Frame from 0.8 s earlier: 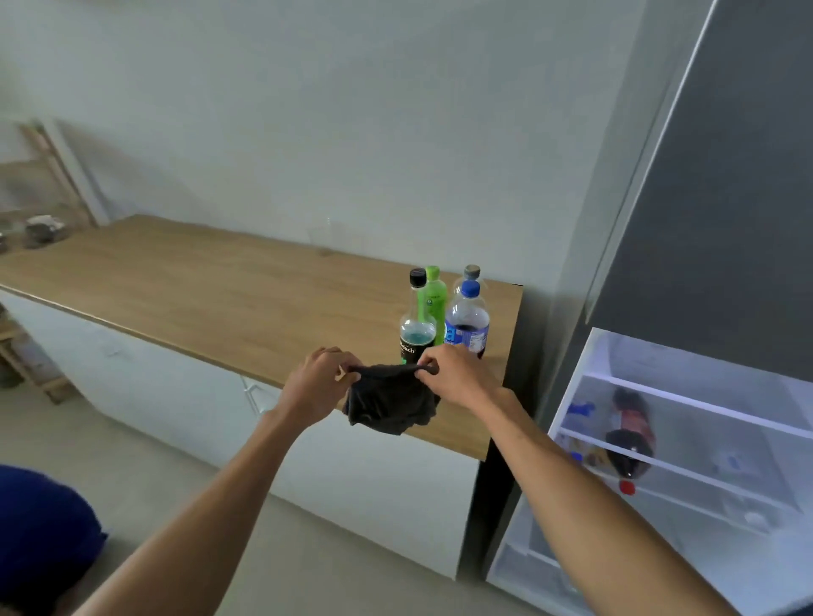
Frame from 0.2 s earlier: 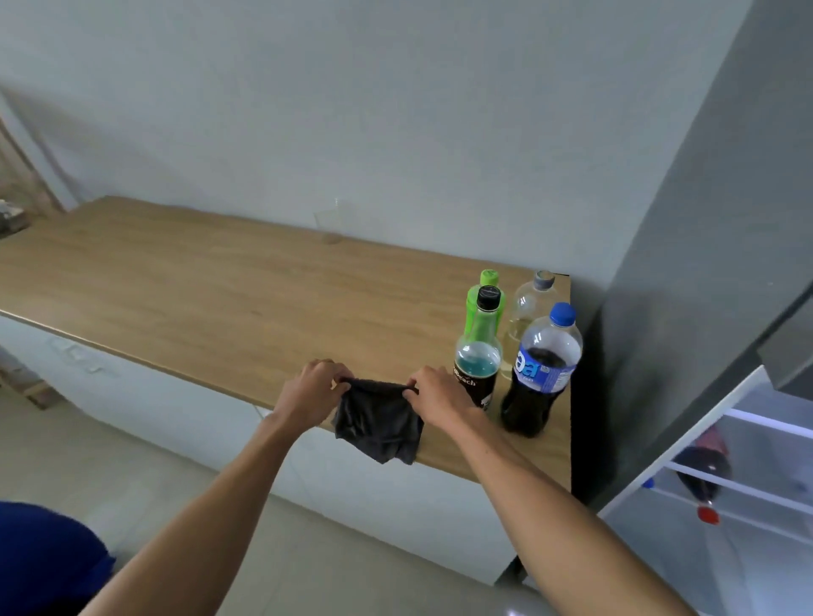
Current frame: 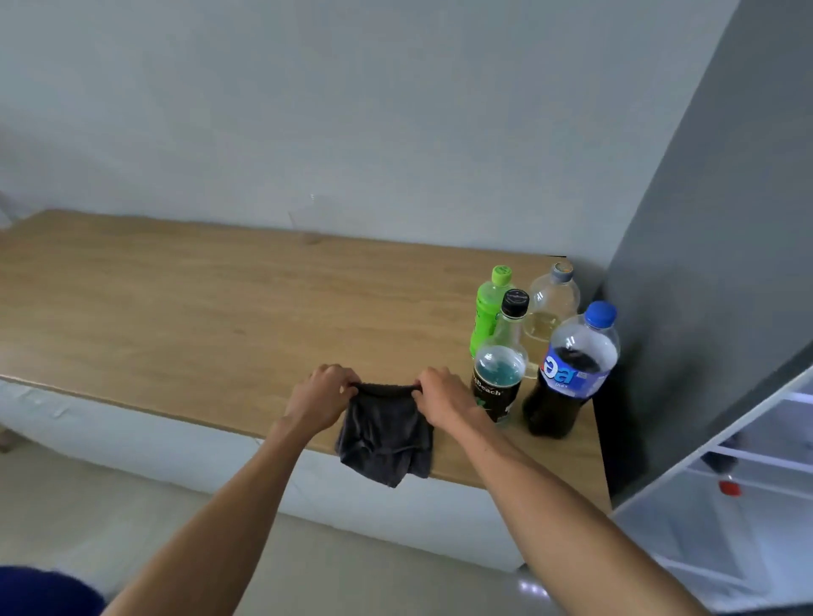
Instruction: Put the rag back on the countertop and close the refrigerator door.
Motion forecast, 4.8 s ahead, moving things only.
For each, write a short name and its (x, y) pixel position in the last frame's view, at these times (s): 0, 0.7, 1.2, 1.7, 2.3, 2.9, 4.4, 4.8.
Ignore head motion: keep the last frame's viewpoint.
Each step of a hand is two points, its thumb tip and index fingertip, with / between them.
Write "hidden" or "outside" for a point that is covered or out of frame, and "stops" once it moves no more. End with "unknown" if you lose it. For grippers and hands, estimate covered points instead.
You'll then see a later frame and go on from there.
dark gray rag: (385, 433) (379, 412) (394, 415) stops
left hand: (352, 386)/(362, 383) (361, 367)/(356, 353) (360, 348)/(356, 335) (725, 551)/(681, 519) unknown
right hand: (415, 389)/(422, 388) (407, 370)/(414, 354) (424, 377)/(419, 351) outside/(783, 509) unknown

